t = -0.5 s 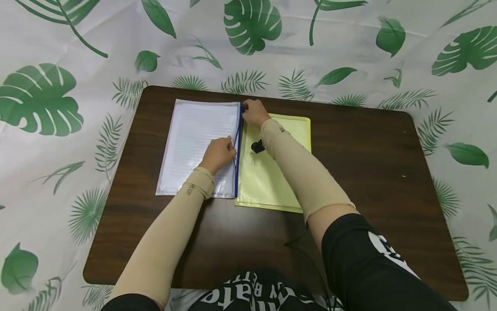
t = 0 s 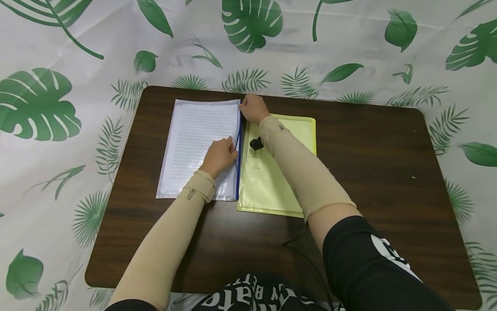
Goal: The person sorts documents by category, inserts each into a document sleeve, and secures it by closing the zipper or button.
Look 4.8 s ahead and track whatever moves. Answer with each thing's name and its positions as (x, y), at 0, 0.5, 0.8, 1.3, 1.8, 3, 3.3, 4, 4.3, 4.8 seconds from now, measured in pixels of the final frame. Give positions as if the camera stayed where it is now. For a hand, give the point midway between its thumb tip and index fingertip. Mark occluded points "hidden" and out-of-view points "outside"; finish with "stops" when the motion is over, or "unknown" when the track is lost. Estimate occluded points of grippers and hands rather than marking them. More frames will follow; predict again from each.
white printed paper sheet: (200, 149) (203, 148) (202, 148) (201, 149) (201, 147) (204, 147) (205, 148) (211, 152) stops
yellow zipper document sleeve: (278, 163) (278, 163) (278, 163) (280, 164) (284, 169) (287, 173) (289, 174) (294, 178) (295, 180) (297, 181)
left hand: (235, 154) (238, 153) (240, 152) (242, 148) (244, 150) (240, 143) (241, 125) (245, 116) stops
right hand: (245, 109) (248, 119) (247, 128) (247, 129) (246, 137) (246, 143) (246, 143) (250, 154) (251, 159) (252, 170)

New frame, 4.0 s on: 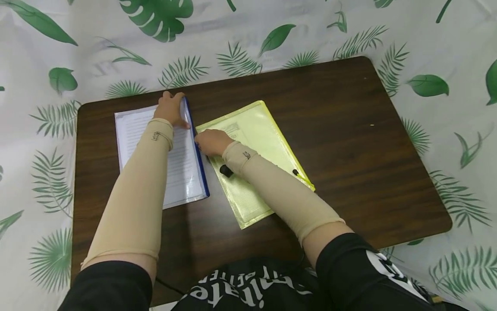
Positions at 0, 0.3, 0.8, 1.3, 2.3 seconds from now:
right hand: (203, 148) (204, 152) (206, 163) (209, 175) (213, 190)

